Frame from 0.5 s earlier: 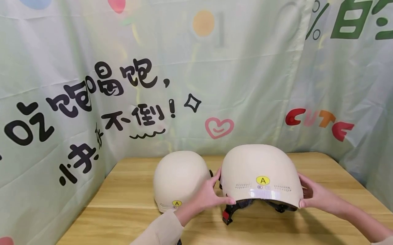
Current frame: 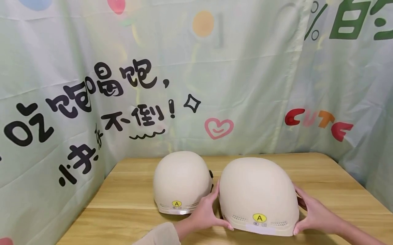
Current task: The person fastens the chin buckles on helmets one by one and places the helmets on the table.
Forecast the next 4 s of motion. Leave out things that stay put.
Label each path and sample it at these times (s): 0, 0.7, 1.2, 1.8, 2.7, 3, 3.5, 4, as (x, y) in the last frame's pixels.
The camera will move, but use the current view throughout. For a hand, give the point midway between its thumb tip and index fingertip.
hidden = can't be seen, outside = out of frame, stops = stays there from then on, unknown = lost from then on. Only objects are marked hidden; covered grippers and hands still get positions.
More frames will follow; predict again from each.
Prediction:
beige helmet with yellow sticker: (258, 195) (257, 201) (257, 201) (255, 201) (256, 194) (256, 193) (257, 185) (258, 183)
left hand: (229, 203) (229, 207) (229, 211) (229, 210) (233, 202) (234, 201) (238, 195) (240, 193)
right hand: (293, 206) (290, 211) (289, 211) (288, 211) (286, 201) (287, 199) (287, 188) (288, 185)

